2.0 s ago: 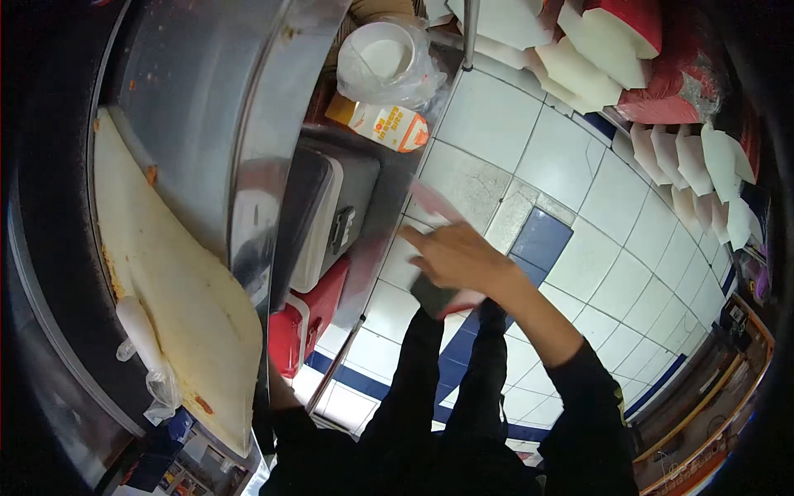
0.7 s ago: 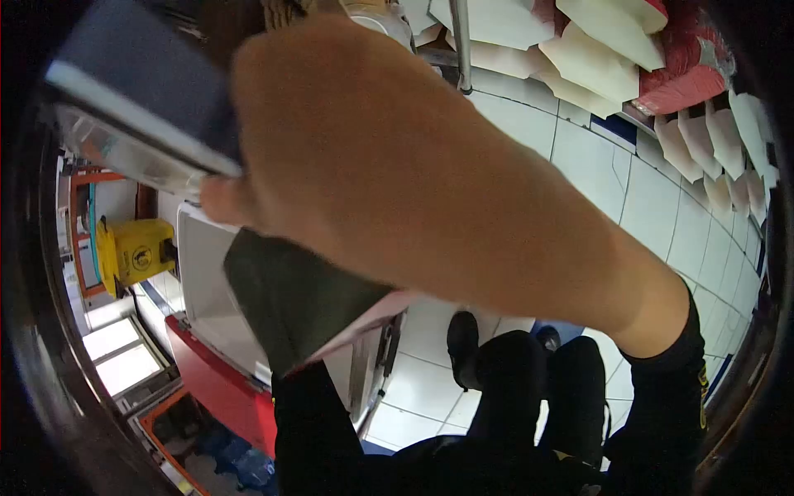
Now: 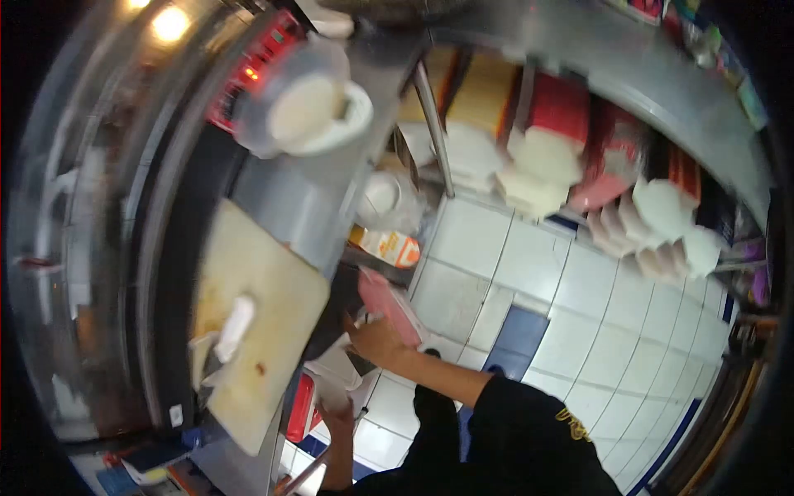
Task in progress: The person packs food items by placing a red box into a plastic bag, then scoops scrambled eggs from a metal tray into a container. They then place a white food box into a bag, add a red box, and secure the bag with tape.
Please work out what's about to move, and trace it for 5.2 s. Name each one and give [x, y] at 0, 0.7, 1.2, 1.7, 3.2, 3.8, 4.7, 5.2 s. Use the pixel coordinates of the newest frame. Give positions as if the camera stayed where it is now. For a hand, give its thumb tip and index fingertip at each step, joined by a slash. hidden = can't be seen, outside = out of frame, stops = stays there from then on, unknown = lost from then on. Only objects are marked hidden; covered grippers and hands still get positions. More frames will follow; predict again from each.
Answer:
red takeaway box with white interior and open lid: [372, 332] [723, 395] hidden hidden hidden hidden hidden hidden
white wrapped rice portion: [331, 397] [708, 378] hidden hidden hidden hidden hidden hidden
left hand: [324, 397]/[324, 388] [729, 387]/[736, 343] unknown

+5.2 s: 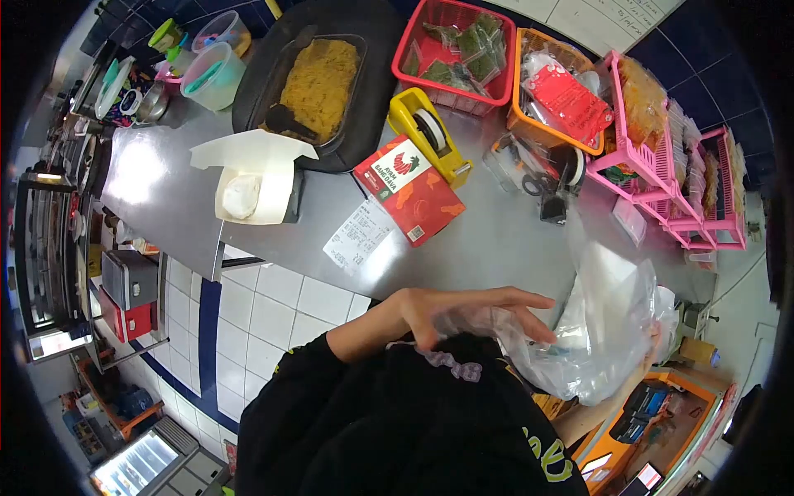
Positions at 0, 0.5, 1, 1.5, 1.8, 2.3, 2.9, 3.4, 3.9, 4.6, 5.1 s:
closed red printed food box: [408, 190] [408, 190] [408, 190] [409, 190] [413, 193] [528, 263] [537, 262] stops
clear plastic bag: [593, 332] [583, 340] [576, 316] [290, 287] [286, 293] [330, 290] [338, 296] [327, 297] [359, 333] [277, 303] [278, 358]
paper receipt: [359, 236] [359, 236] [359, 236] [359, 236] [355, 234] [385, 227] [395, 201] stops
yellow tape dispenser: [429, 134] [429, 134] [429, 134] [429, 134] [429, 134] [429, 134] [427, 144] [423, 157] [434, 158] stops
left hand: [431, 361]/[555, 304] [498, 275]/[528, 272] [497, 296]/[502, 292] [300, 304]/[283, 297] [390, 278]/[379, 236] [400, 244]/[389, 216] [425, 218]/[426, 186] [388, 228]/[379, 214] [371, 358]/[362, 326] [281, 306]/[275, 284] [148, 326]/[152, 332]
right hand: [655, 331]/[643, 322] [651, 350]/[648, 331] [645, 335]/[652, 320] [410, 243]/[451, 197] [413, 240]/[444, 198] [497, 295]/[549, 267] [441, 165]/[463, 159] [428, 197]/[461, 170] [384, 333]/[385, 324] [332, 304]/[332, 295] [421, 374]/[411, 365]

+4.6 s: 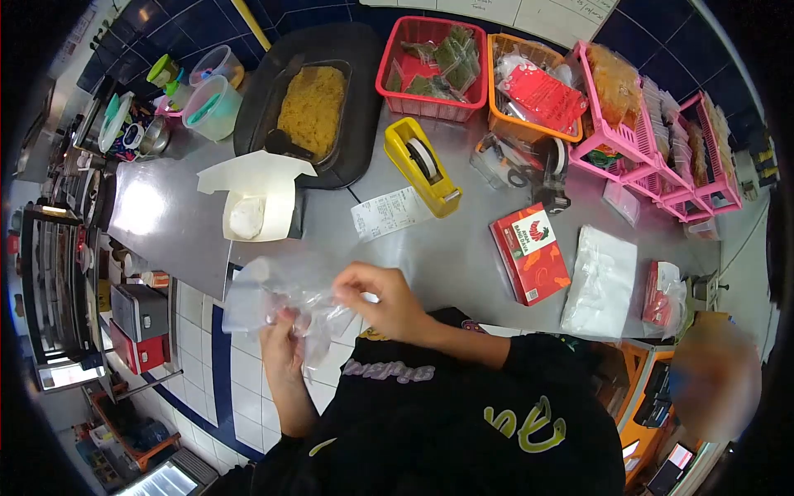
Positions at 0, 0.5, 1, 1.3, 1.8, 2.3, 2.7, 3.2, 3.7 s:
closed red printed food box: [530, 253] [530, 253] [530, 253] [530, 253] [530, 253] [534, 254] [560, 236] [451, 284] [457, 277]
clear plastic bag: [285, 304] [287, 351] [388, 248] [419, 199] [448, 274] [447, 294] [480, 291] [446, 264] [452, 263]
left hand: [289, 308]/[283, 290] [162, 335]/[166, 342] [297, 264]/[300, 249] [314, 255]/[317, 237] [296, 283]/[304, 259] [413, 290]/[426, 238] [445, 282]/[452, 235] [387, 271]/[389, 217] [385, 278]/[403, 221]
right hand: [336, 299]/[336, 291] [420, 348]/[411, 341] [446, 253]/[439, 230] [479, 251]/[466, 236] [569, 262]/[545, 232] [524, 270]/[558, 220] [547, 297]/[609, 216] [468, 313]/[427, 269] [462, 305]/[437, 254]

